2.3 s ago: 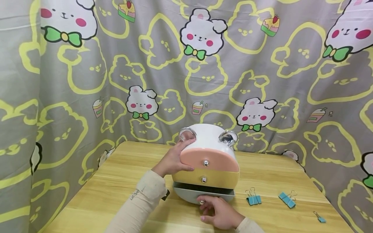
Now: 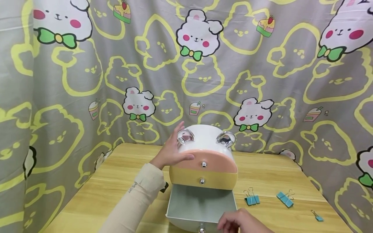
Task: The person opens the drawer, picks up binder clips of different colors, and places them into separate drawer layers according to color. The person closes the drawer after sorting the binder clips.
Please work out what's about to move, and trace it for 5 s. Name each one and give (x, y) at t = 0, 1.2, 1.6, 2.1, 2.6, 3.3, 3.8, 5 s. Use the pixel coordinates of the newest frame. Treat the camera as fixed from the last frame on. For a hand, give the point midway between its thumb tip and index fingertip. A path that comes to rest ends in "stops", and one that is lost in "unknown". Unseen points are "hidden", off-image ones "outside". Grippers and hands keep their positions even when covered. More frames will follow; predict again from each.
large teal binder clip: (252, 200) (252, 200) (249, 201) (249, 203) (249, 202) (249, 198) (249, 195) (247, 194)
right hand: outside (243, 195) (245, 204) (247, 209) (245, 207) (244, 201) (243, 194) (243, 189)

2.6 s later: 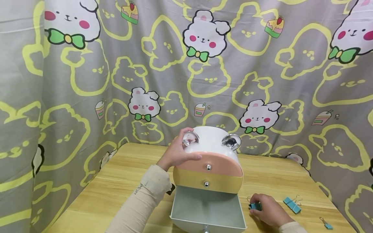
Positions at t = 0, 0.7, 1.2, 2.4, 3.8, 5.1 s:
large teal binder clip: (255, 206) (255, 202) (255, 200) (254, 198) (252, 199) (246, 203)
right hand: (251, 211) (250, 205) (249, 198) (249, 193) (247, 194) (240, 198)

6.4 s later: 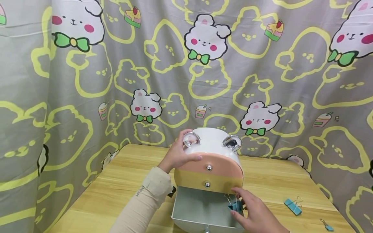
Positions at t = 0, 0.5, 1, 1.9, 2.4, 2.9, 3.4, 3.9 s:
large teal binder clip: (236, 206) (234, 206) (232, 207) (227, 217) (202, 211) stops
right hand: (230, 202) (228, 204) (226, 205) (227, 204) (232, 204) (243, 205) (256, 208) (270, 213)

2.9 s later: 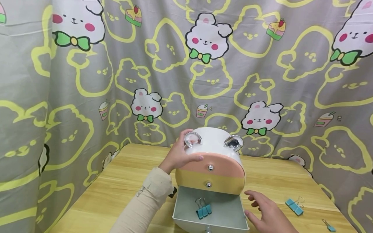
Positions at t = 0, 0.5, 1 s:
right hand: (244, 205) (257, 208) (272, 213)

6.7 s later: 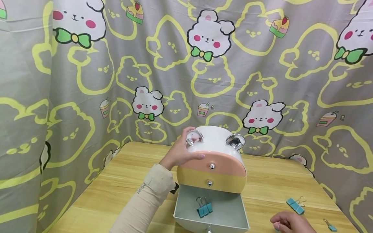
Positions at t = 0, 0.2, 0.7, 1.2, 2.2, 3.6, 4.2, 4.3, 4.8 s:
small teal binder clip: hidden hidden hidden (265, 211) (256, 204) (243, 200) (239, 200) (239, 200) (208, 221)
right hand: (273, 225) (272, 221) (268, 217) (264, 213) (253, 207) (242, 203) (238, 202) stops

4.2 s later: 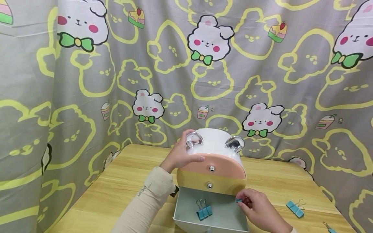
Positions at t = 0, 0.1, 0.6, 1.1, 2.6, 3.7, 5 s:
small teal binder clip: (239, 201) (238, 201) (208, 223) stops
right hand: (238, 204) (237, 204) (237, 202) (241, 201) (270, 203) (287, 213) (289, 218)

